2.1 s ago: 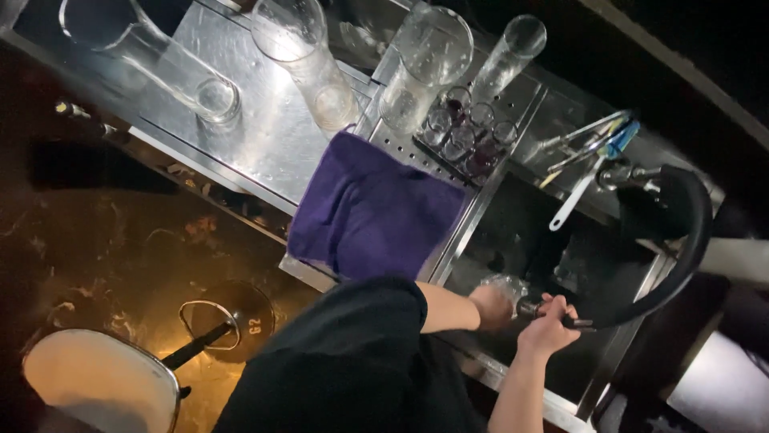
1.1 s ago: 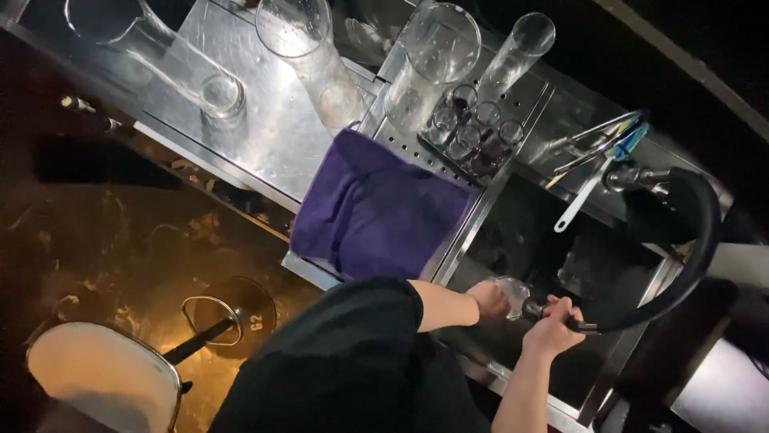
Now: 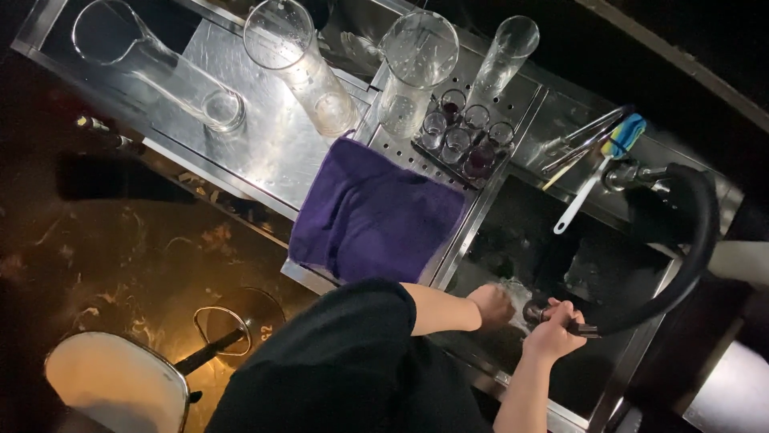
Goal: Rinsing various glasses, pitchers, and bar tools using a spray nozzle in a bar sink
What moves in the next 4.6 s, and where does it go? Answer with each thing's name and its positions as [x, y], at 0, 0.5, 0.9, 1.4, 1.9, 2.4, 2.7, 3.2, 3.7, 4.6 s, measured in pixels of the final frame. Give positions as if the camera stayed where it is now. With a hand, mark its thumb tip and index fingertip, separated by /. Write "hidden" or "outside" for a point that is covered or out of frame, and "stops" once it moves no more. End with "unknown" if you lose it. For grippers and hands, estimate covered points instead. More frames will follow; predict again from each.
tall clear glass carafe: [513, 302] [510, 305] [506, 291] [526, 313] [556, 326] [560, 337] [543, 309] [518, 285] [509, 284] [507, 294]
black hose with spray nozzle: [691, 272] [682, 277] [678, 299] [697, 342] [703, 354] [705, 347] [698, 352] [678, 333] [659, 322] [680, 304]
left hand: [487, 319]/[495, 311] [512, 325]/[500, 315] [503, 307]/[496, 312] [527, 271]/[510, 285] [538, 255]/[532, 276] [540, 256]/[534, 278] [544, 266]/[532, 280] [505, 307]/[504, 312] [507, 316]/[498, 308] [507, 321]/[490, 316]
right hand: [569, 304]/[551, 313] [566, 306]/[551, 328] [572, 306]/[562, 327] [611, 323]/[603, 340] [619, 328]/[614, 345] [618, 327]/[614, 341] [629, 329]/[626, 347] [605, 314]/[578, 320] [572, 308]/[549, 324] [692, 241]/[689, 217]

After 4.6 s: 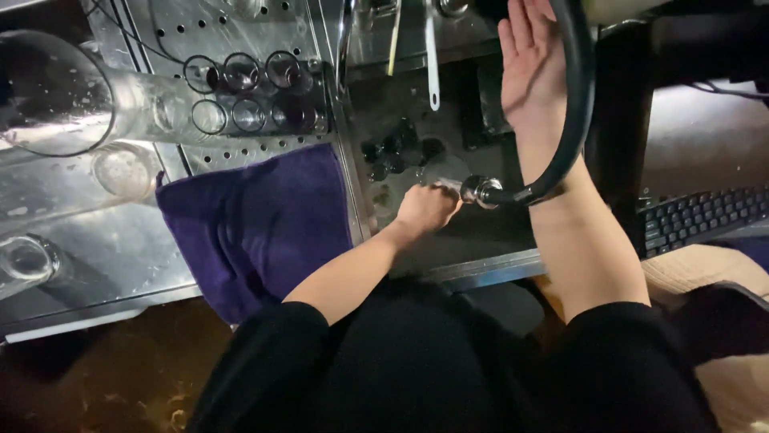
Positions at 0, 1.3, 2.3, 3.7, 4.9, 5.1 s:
tall clear glass carafe: [442, 178] [488, 192] [365, 242] hidden [37, 280] [37, 280]
tall clear glass carafe: [78, 180] [78, 180] [78, 180] [78, 180] [478, 183] [491, 186]
black hose with spray nozzle: [579, 96] [631, 4] [620, 61] stops
left hand: [457, 202]/[442, 208] [430, 144]/[437, 168] [318, 310]/[300, 339] unknown
right hand: [554, 18]/outside [661, 113]/[621, 112] [597, 171]/[606, 174] [405, 277]/[403, 270] outside outside

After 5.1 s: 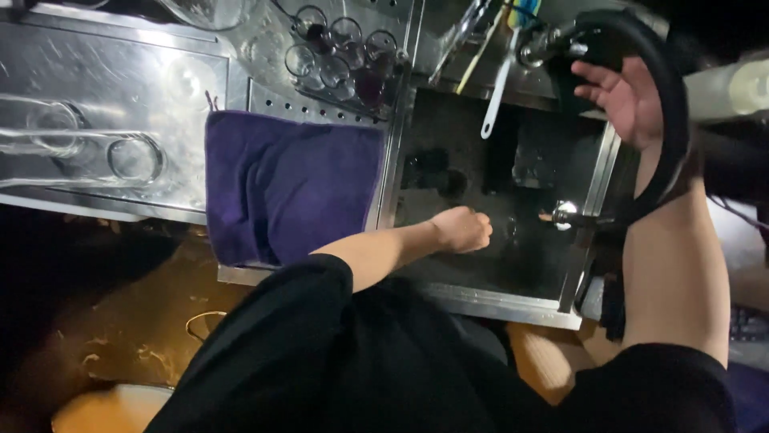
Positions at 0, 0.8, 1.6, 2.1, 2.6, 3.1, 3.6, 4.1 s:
tall clear glass carafe: [495, 231] [476, 206] [467, 200] [482, 205] [483, 207] [489, 197] [484, 198] [491, 187]
black hose with spray nozzle: [674, 132] [620, 138] [614, 137] [613, 137] [621, 123] [621, 128] stops
left hand: [480, 233]/[474, 236] [480, 222]/[472, 228] [474, 221]/[471, 228] [472, 227]/[478, 225] [477, 229]/[476, 224] [480, 225]/[475, 220] [480, 205]/[474, 205] [478, 220]/[476, 218]
right hand: [627, 62]/[598, 45] [582, 224]/[522, 228] [578, 214]/[517, 221] [577, 217]/[516, 220] [574, 218]/[521, 217] [501, 207]/[510, 218] stops

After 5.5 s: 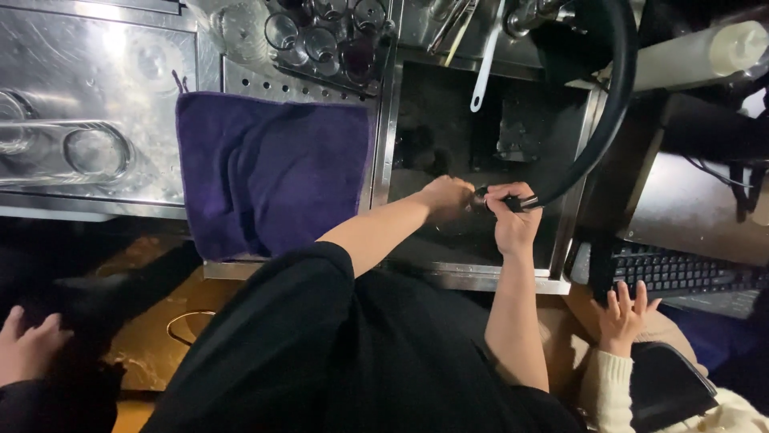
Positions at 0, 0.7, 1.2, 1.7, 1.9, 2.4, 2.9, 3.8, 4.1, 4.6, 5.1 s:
tall clear glass carafe: [469, 202] [465, 210] [470, 194] [453, 204] [444, 178] [454, 192] [494, 214] [467, 185] [463, 191] [451, 194] [461, 202]
black hose with spray nozzle: [614, 111] [614, 110] [614, 108] [609, 122] [604, 130] [636, 148] [646, 150] [624, 152] [617, 146] [614, 109] [623, 91]
left hand: [465, 209]/[460, 207] [464, 206]/[461, 212] [468, 197]/[467, 197] [453, 238]/[458, 226] [460, 217]/[450, 222] [467, 153]/[458, 163] [479, 140]/[477, 156] [471, 204]/[456, 212] [467, 209]/[449, 218] [451, 221]/[451, 212] [464, 213]/[459, 208]
right hand: [487, 198]/[495, 201] [485, 196]/[491, 198] [484, 195]/[491, 197] [487, 192]/[496, 196] [488, 196]/[494, 199] [539, 185]/[544, 180] [543, 186]/[548, 174] [520, 182]/[522, 180] [519, 175]/[516, 169] [491, 178]/[487, 172] [491, 182]/[488, 175]

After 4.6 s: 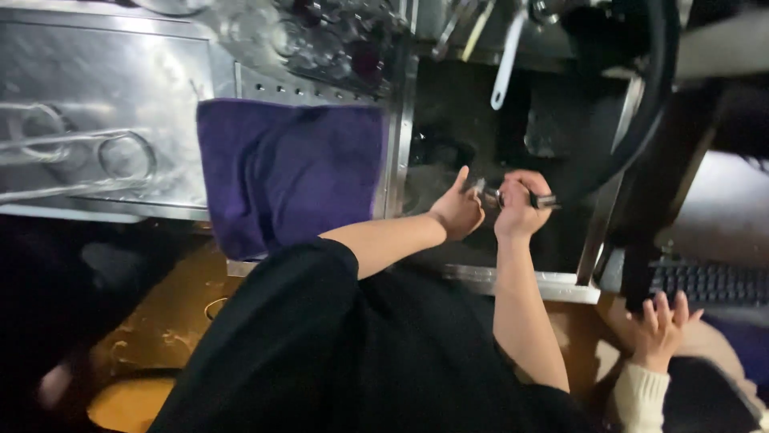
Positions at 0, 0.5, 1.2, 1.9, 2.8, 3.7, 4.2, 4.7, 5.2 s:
tall clear glass carafe: [471, 195] [481, 203] [476, 198] [477, 189] [477, 193] [476, 199] [475, 199] [478, 177] [478, 182]
black hose with spray nozzle: [651, 108] [662, 89] [660, 85] [672, 92] [655, 86] [646, 89] stops
left hand: [470, 222]/[470, 213] [483, 215]/[479, 210] [481, 196]/[478, 194] [481, 181]/[474, 186] [479, 184]/[487, 174] [476, 184]/[476, 182] stops

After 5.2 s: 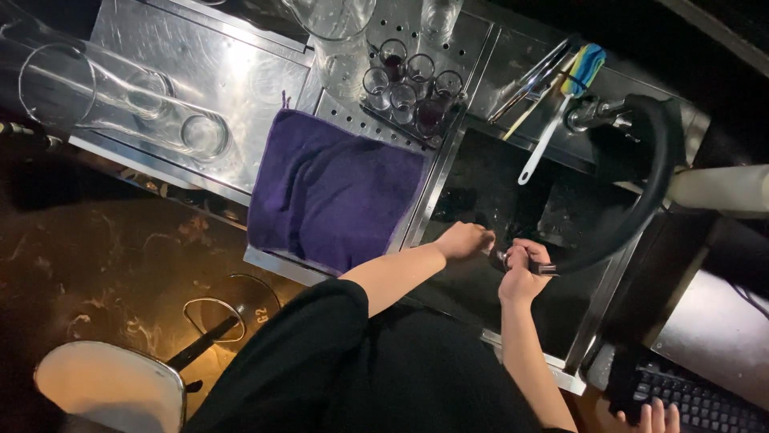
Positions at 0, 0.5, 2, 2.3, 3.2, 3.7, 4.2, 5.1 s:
tall clear glass carafe: [489, 247] [490, 247] [474, 248] [472, 250] [475, 250] [479, 243] [476, 240] [494, 265]
black hose with spray nozzle: [652, 197] [652, 197] [647, 198] [646, 195] [648, 196] [650, 195] [650, 195] [690, 214]
left hand: [484, 247]/[485, 245] [487, 256]/[484, 249] [473, 267]/[465, 265] [469, 267]/[464, 265] [473, 268]/[468, 269] [480, 266]/[473, 259] [479, 258]/[473, 255] [482, 206]/[485, 216]
right hand: [519, 247]/[517, 241] [518, 247]/[516, 241] [511, 252]/[509, 245] [509, 249]/[508, 242] [512, 248]/[510, 241] [511, 248]/[509, 243] [513, 247]/[510, 241] [575, 262]/[573, 250]

